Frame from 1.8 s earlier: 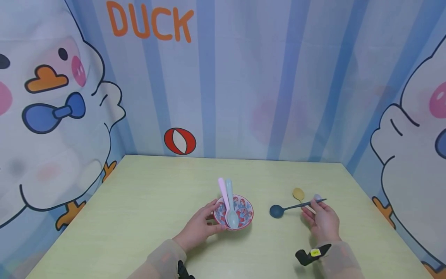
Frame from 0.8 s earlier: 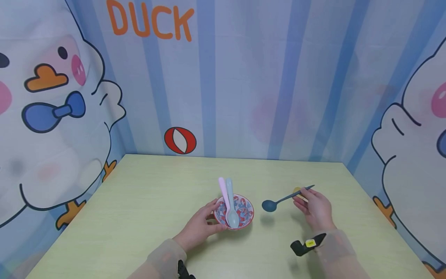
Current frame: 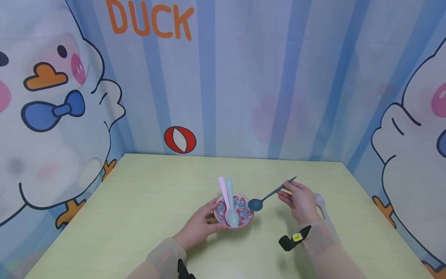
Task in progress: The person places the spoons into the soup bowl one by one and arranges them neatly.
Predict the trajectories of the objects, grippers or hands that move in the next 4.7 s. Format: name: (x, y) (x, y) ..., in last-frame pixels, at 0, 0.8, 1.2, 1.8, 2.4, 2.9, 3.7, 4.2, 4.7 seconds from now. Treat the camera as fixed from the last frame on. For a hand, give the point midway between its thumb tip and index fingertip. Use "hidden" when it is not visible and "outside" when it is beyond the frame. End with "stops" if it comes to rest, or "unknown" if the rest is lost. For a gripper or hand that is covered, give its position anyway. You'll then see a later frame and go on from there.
dark teal long-handled spoon: (269, 195) (254, 195) (248, 195) (241, 200) (238, 201) stops
right hand: (280, 178) (263, 175) (256, 174) (245, 177) (239, 178) (237, 180) (235, 183) (239, 182) (253, 182)

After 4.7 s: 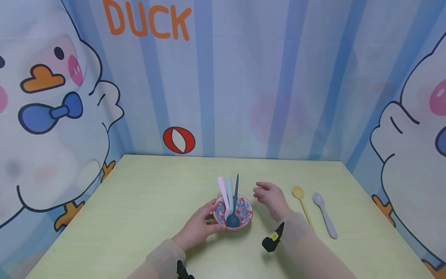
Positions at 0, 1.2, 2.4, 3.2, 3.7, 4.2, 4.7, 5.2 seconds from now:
yellow long-handled spoon: (304, 208) (304, 208) (302, 206) (301, 207) (300, 207) (295, 206) (296, 203) (299, 202)
right hand: (252, 182) (291, 190) (298, 204) (298, 207) (297, 209) (293, 207) (296, 204) (300, 200)

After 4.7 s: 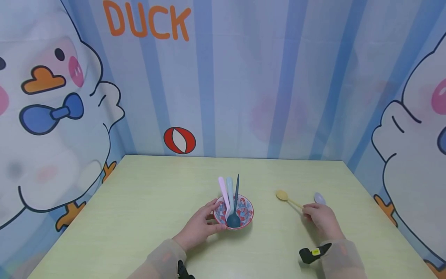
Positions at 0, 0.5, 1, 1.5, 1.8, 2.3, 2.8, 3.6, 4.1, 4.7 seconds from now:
yellow long-handled spoon: (295, 203) (298, 202) (300, 202) (298, 203) (298, 202) (300, 201) (300, 205) (294, 201) (281, 193) (266, 190)
right hand: (297, 204) (301, 200) (302, 198) (302, 200) (301, 198) (307, 195) (306, 195) (302, 190) (290, 180) (274, 173)

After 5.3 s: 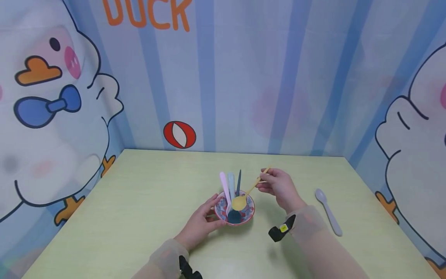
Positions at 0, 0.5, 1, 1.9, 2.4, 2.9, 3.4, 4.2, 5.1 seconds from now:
yellow long-handled spoon: (249, 191) (242, 198) stops
right hand: (257, 170) (246, 175) (243, 176) (240, 177) (240, 179) (249, 180) (265, 189) (295, 198) (318, 207)

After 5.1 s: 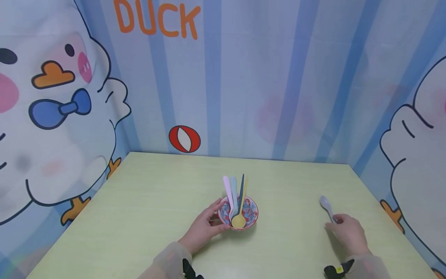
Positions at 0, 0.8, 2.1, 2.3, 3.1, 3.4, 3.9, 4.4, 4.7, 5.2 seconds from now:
lavender plastic spoon: (331, 215) (333, 218) (326, 218) (324, 217) (319, 211) (317, 209) (314, 208) (311, 208) (309, 208) (301, 204)
right hand: (322, 214) (328, 222) (325, 226) (323, 224) (324, 210) (322, 206) (316, 197) (311, 193) (310, 190) (301, 183)

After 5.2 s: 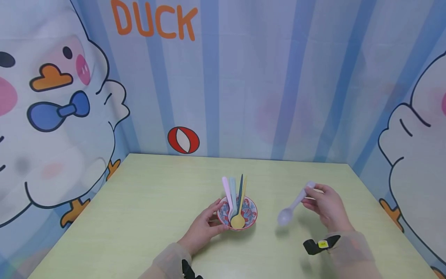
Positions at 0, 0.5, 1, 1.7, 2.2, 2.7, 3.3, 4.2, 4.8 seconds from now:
lavender plastic spoon: (295, 204) (286, 196) (277, 190) (262, 191) (255, 194) (250, 200) (247, 203) stops
right hand: (300, 182) (290, 176) (281, 171) (267, 171) (260, 173) (255, 177) (252, 180) (251, 184) (251, 184)

